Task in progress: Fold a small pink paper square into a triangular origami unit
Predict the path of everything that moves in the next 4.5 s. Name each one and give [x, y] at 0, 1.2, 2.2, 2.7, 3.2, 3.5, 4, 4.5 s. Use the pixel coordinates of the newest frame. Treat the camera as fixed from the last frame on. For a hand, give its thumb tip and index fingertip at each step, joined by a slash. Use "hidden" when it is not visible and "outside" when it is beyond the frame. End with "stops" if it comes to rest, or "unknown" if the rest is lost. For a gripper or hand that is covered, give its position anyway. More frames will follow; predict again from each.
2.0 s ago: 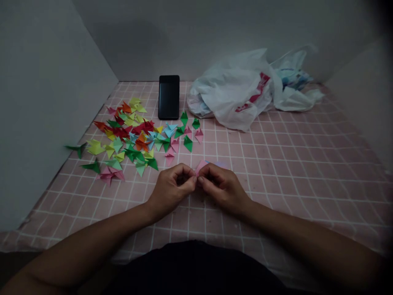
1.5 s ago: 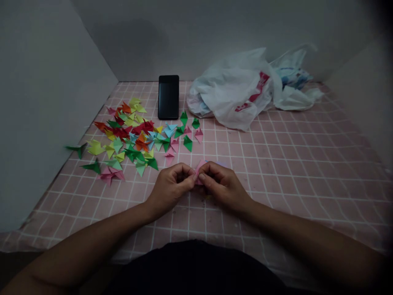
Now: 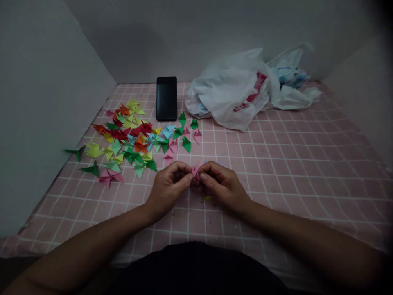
small pink folded paper: [195, 172] [197, 171] [199, 178] [200, 179] [195, 172] [195, 171] [199, 169] [198, 175]
left hand: [196, 176]/[191, 175] [197, 176]/[193, 177] [197, 179]/[195, 185] [198, 180]/[195, 189] [196, 175]/[193, 180] [197, 176]/[190, 167] [194, 173]/[194, 171] [194, 170]/[195, 173]
right hand: [198, 175]/[199, 180] [197, 176]/[198, 178] [200, 175]/[202, 182] [198, 175]/[203, 185] [195, 180]/[202, 189] [197, 176]/[200, 180] [201, 175]/[204, 177] [204, 175]/[202, 183]

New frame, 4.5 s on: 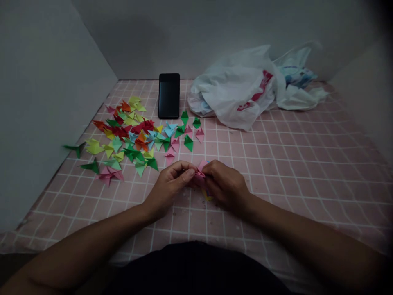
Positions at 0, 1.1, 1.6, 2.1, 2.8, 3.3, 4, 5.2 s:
left hand: [197, 170]/[197, 173] [201, 175]/[197, 176] [200, 173]/[196, 176] [196, 174]/[196, 177] [200, 179]/[198, 180] [198, 174]/[195, 174] stops
right hand: [206, 174]/[205, 182] [202, 175]/[203, 182] [202, 176]/[202, 178] [200, 177]/[201, 178] [210, 166]/[210, 173] [202, 174]/[200, 174] [201, 174]/[197, 175] [201, 175]/[196, 176]

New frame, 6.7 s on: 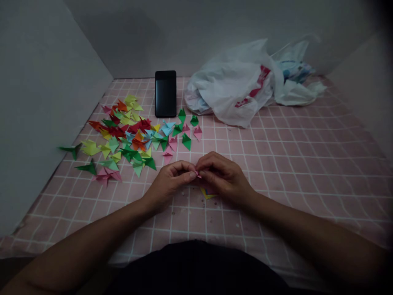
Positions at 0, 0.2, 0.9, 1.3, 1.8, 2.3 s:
left hand: [198, 174]/[196, 174] [198, 175]/[196, 177] [199, 176]/[195, 179] [198, 174]/[195, 180] [192, 168]/[191, 172] [192, 165]/[192, 171]

